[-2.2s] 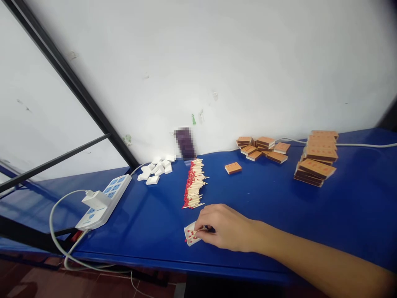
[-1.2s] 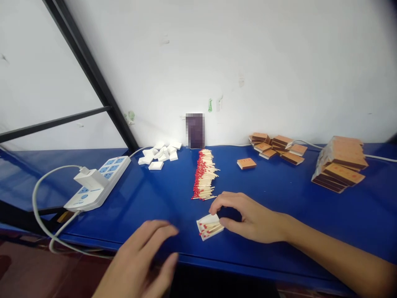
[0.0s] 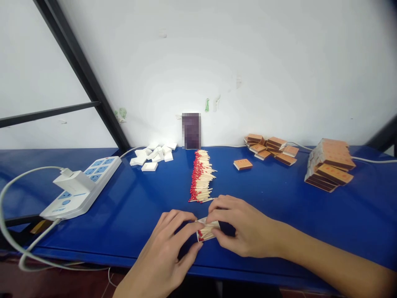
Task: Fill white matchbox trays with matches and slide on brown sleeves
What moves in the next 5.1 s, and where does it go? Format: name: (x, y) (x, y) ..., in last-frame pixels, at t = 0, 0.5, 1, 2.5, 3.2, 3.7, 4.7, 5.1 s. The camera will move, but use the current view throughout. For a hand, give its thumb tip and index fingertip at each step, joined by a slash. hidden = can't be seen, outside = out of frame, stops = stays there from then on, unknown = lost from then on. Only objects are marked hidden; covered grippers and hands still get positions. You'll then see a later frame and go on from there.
left hand: (198, 240)/(208, 225) (197, 239)/(211, 229) (198, 240)/(207, 218) (185, 213)/(192, 202) (186, 213)/(195, 202) (187, 214)/(199, 202) (185, 212)/(192, 200) (186, 212)/(193, 199)
right hand: (216, 230)/(209, 231) (216, 231)/(215, 237) (214, 200)/(213, 204) (214, 204)/(207, 205) (212, 207)/(210, 210) (209, 208)/(208, 210) (211, 203)/(208, 210) (212, 205)/(204, 208)

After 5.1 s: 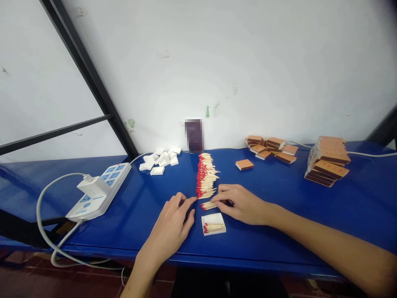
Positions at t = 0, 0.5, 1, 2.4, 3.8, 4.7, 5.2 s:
left hand: (193, 210)/(199, 198) (193, 211)/(200, 200) (194, 210)/(201, 200) (193, 212)/(205, 198) (192, 212)/(207, 203) (208, 247)/(206, 223) (195, 212)/(204, 206)

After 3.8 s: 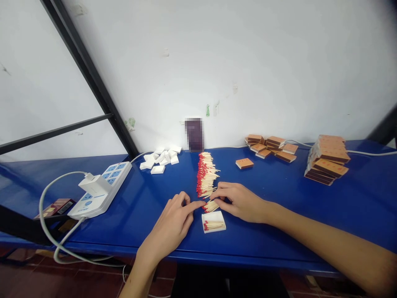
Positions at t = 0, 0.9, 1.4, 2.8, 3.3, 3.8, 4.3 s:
left hand: (192, 210)/(207, 202) (208, 244)/(206, 221) (196, 210)/(204, 204) (195, 209)/(204, 207) (195, 210)/(204, 207) (196, 210)/(204, 205) (197, 210)/(205, 203)
right hand: (216, 200)/(209, 202) (216, 204)/(211, 204) (216, 204)/(212, 203) (214, 203)/(212, 203) (214, 202)/(214, 205) (217, 209)/(211, 207) (214, 206)/(212, 210)

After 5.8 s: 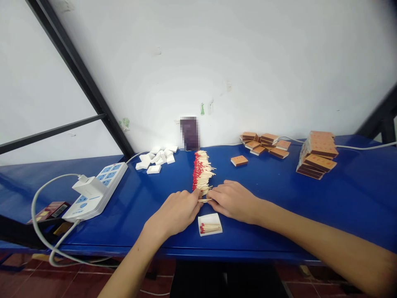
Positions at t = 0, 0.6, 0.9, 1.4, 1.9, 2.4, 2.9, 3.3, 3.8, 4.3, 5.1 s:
small bunch of red-tipped matches: (205, 199) (209, 217) (208, 221) (208, 220) (208, 220) (209, 222) hidden hidden hidden hidden hidden
left hand: (203, 202)/(199, 202) (204, 221)/(198, 225) (207, 226)/(205, 223) (203, 229)/(205, 223) (206, 231)/(206, 226) (206, 233)/(206, 226) (208, 234)/(207, 218) (208, 233)/(207, 219) (209, 232)/(208, 216) (194, 208)/(192, 218) (193, 207)/(197, 203)
right hand: (209, 201)/(214, 202) (217, 222)/(219, 224) (219, 225)/(220, 227) (211, 227)/(210, 224) (213, 227)/(215, 228) (211, 222)/(214, 226) (210, 195)/(211, 194) (212, 192)/(213, 195) (215, 192)/(215, 194) (216, 193)/(217, 196) (213, 198)/(214, 199)

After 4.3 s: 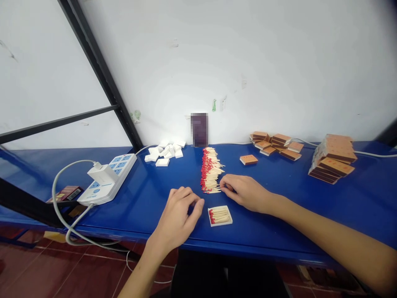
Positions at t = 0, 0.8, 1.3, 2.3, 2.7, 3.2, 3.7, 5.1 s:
left hand: (203, 201)/(201, 211) (202, 200)/(205, 197) (202, 203)/(212, 198) (202, 200)/(206, 189) (202, 200)/(206, 193) (203, 201)/(208, 192) (202, 202)/(209, 193) (201, 202)/(211, 196)
right hand: (225, 188)/(225, 192) (222, 193)/(222, 194) (223, 196)/(224, 200) (223, 196)/(223, 200) (222, 196)/(222, 200) (222, 196)/(218, 198) (221, 196)/(215, 198) (220, 194)/(214, 195)

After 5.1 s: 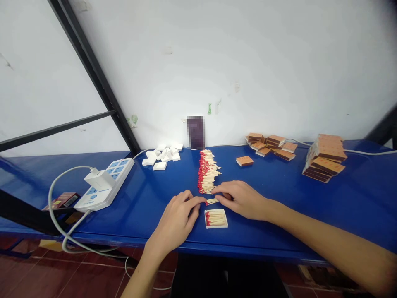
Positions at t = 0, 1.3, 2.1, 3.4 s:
left hand: (198, 205)/(208, 199) (197, 203)/(207, 190) (197, 204)/(205, 199) (195, 204)/(206, 194)
right hand: (217, 197)/(211, 197) (219, 197)/(210, 197) (221, 198)/(212, 200) (219, 187)/(219, 190)

